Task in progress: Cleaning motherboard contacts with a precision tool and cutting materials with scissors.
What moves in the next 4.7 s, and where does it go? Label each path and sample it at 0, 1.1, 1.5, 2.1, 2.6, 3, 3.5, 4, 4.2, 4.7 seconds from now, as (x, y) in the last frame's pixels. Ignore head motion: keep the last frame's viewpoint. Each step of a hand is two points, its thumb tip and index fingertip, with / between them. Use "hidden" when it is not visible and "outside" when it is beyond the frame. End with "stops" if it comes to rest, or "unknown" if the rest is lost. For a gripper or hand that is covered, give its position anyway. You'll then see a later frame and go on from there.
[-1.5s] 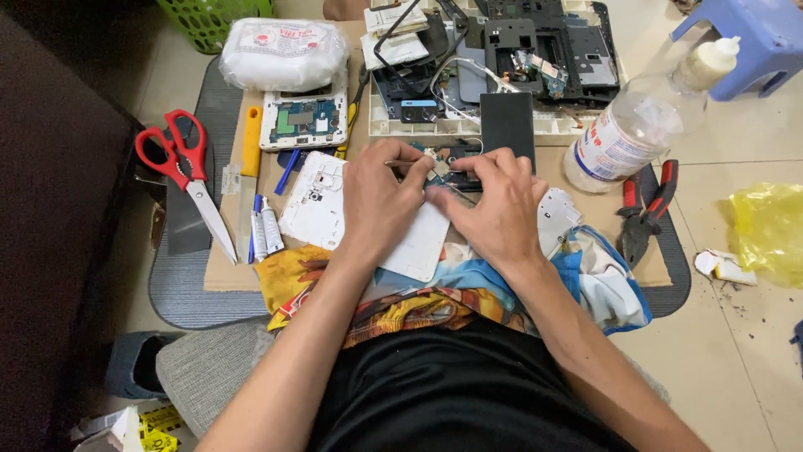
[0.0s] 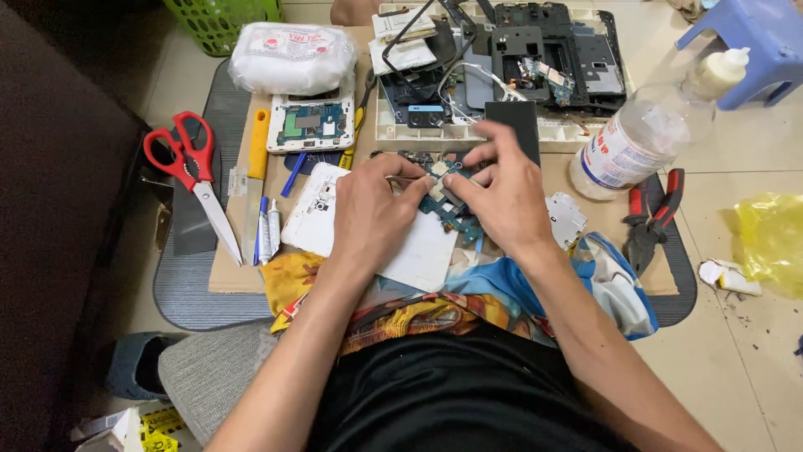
blue-green phone motherboard: (449, 201) (448, 182) (447, 172) (447, 172) (447, 172) (451, 178) (453, 182) (453, 183) stops
metal tweezers: (404, 178) (394, 178) (396, 176) (387, 171) (395, 177) (403, 173) (412, 172) (413, 173) (415, 167) (407, 162)
left hand: (426, 183)/(422, 181) (421, 179)/(414, 178) (430, 181)/(421, 179) (423, 177)/(416, 171) (432, 187)/(422, 177) (430, 173)/(426, 171) (435, 169)/(433, 173) (434, 170)/(432, 175) (434, 165)/(432, 167) (422, 158)/(422, 161)
right hand: (453, 184)/(477, 131) (442, 187)/(444, 165) (438, 180)/(436, 173) (438, 178)/(438, 174) (435, 180)/(436, 180) (450, 177)/(459, 154) (445, 183)/(451, 159) stops

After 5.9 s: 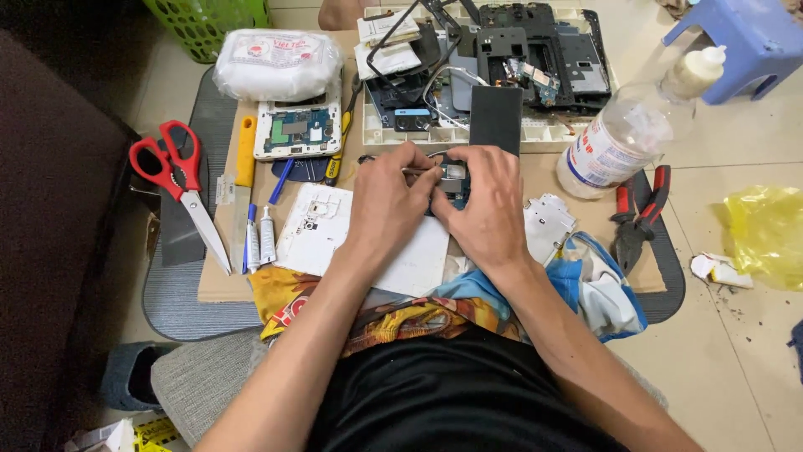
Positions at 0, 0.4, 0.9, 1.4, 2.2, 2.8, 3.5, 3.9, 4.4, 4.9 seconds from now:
blue-green phone motherboard: (450, 185) (450, 183) (446, 185) (445, 185) (444, 186) (453, 182) (443, 187) (438, 188) (434, 193) (423, 176)
metal tweezers: (415, 171) (417, 168) (409, 162) (406, 159) (408, 151) (418, 175) (398, 173) (378, 172) (369, 170) (357, 167)
small white cotton wad: hidden hidden (438, 159) (438, 158) hidden hidden (427, 178) (408, 165) (405, 163) (396, 160)
black rectangular phone screen panel: (496, 119) (496, 119) (496, 119) (496, 119) (496, 119) (496, 119) (496, 119) (496, 119) (496, 119) (471, 121)
left hand: (436, 175)/(435, 175) (439, 173)/(435, 170) (430, 168)/(424, 165) (429, 162)/(425, 162) (433, 161)/(429, 159) (438, 179)/(434, 175) (419, 170)/(419, 174) (404, 172)/(399, 172) (400, 168)/(394, 166) (387, 160)/(384, 161)
right hand: (438, 191)/(447, 152) (437, 192)/(447, 155) (435, 193)/(445, 154) (436, 191)/(445, 156) (435, 192)/(445, 152) (436, 190)/(444, 154) (433, 191)/(441, 156) (435, 191)/(440, 161) (434, 218)/(428, 175) (436, 179)/(430, 174)

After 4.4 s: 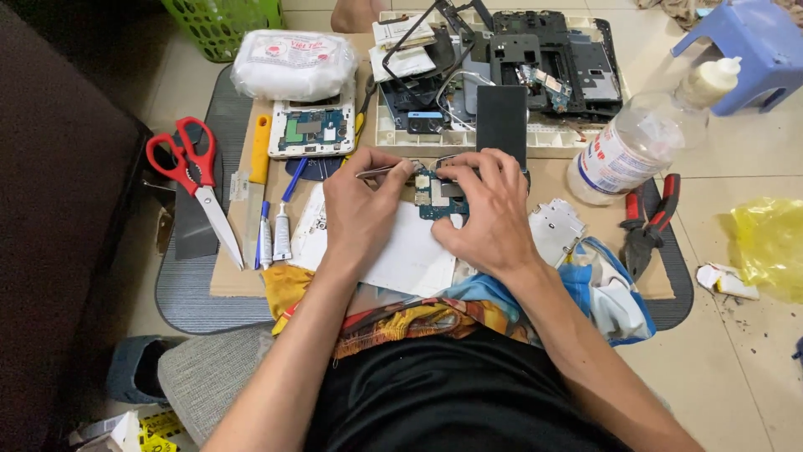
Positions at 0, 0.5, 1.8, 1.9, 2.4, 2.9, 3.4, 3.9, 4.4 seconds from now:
blue-green phone motherboard: (443, 195) (433, 177) (439, 181) (439, 182) (438, 181) (438, 181) (439, 182) (440, 183) (437, 173)
metal tweezers: (380, 171) (369, 167) (394, 177) (393, 175) (396, 183) (401, 179) (404, 185) (392, 179) (414, 193)
small white cotton wad: (415, 164) (407, 161) (418, 173) (419, 172) (419, 171) (421, 172) (420, 172) (418, 172) (429, 177)
left hand: (411, 169)/(405, 167) (398, 161)/(395, 163) (418, 175)/(414, 176) (419, 173)/(415, 173) (417, 178)/(415, 180) (417, 176)/(415, 178) (421, 177)/(419, 181) (413, 173)/(411, 177) (444, 189)/(432, 188)
right hand: (443, 220)/(437, 177) (446, 181)/(440, 176) (430, 195)/(450, 161) (430, 195)/(449, 162) (426, 200)/(448, 164) (422, 201)/(444, 165) (424, 203)/(442, 166) (426, 203)/(446, 162) (437, 190)/(440, 182)

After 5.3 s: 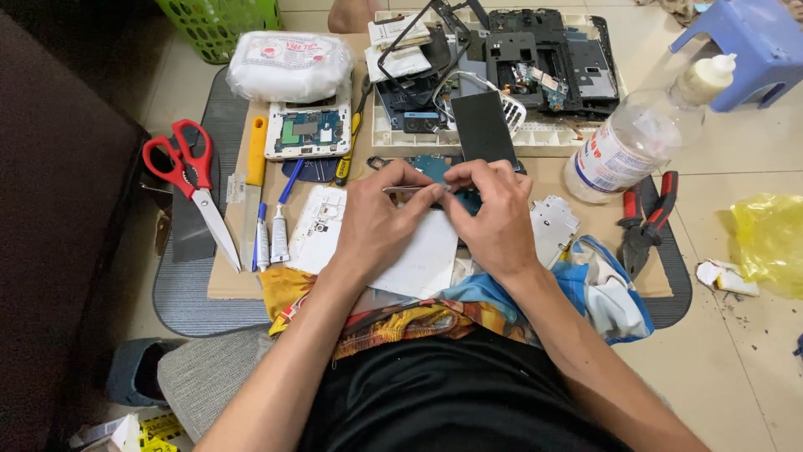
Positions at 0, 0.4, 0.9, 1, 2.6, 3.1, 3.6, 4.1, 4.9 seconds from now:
metal tweezers: (406, 188) (406, 186) (407, 188) (407, 188) (397, 173) (391, 187) (378, 173) (388, 178) (394, 183)
small white cotton wad: (447, 187) (444, 186) (444, 187) (443, 186) hidden (412, 177) stops
left hand: (440, 190)/(433, 190) (439, 188)/(430, 185) (438, 189)/(430, 187) (437, 189)/(430, 188) (417, 172)/(413, 177) (409, 178)/(407, 183) (404, 168)/(403, 174) (414, 178)/(408, 176) (420, 182)/(413, 179)

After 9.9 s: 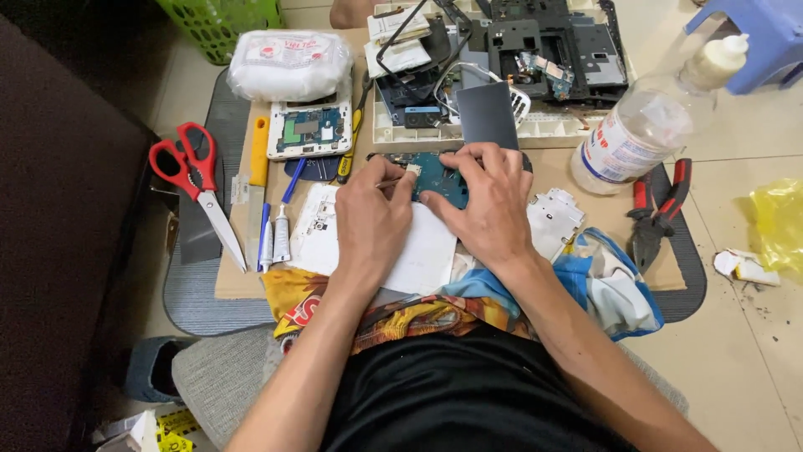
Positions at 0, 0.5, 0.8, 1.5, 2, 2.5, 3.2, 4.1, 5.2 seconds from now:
metal tweezers: (390, 183) (387, 181) (389, 182) (393, 182) (398, 166) (396, 159) (418, 164) (400, 150) (369, 155)
small white cotton wad: (414, 169) (413, 169) (415, 170) (413, 170) hidden hidden hidden hidden (407, 144)
left hand: (410, 177)/(410, 183) (403, 176)/(405, 180) (407, 177)/(409, 180) (415, 179)/(417, 185) (422, 168)/(420, 172) (421, 160)/(419, 162) (430, 162)/(429, 163) (426, 148)/(423, 151) (396, 143)/(393, 147)

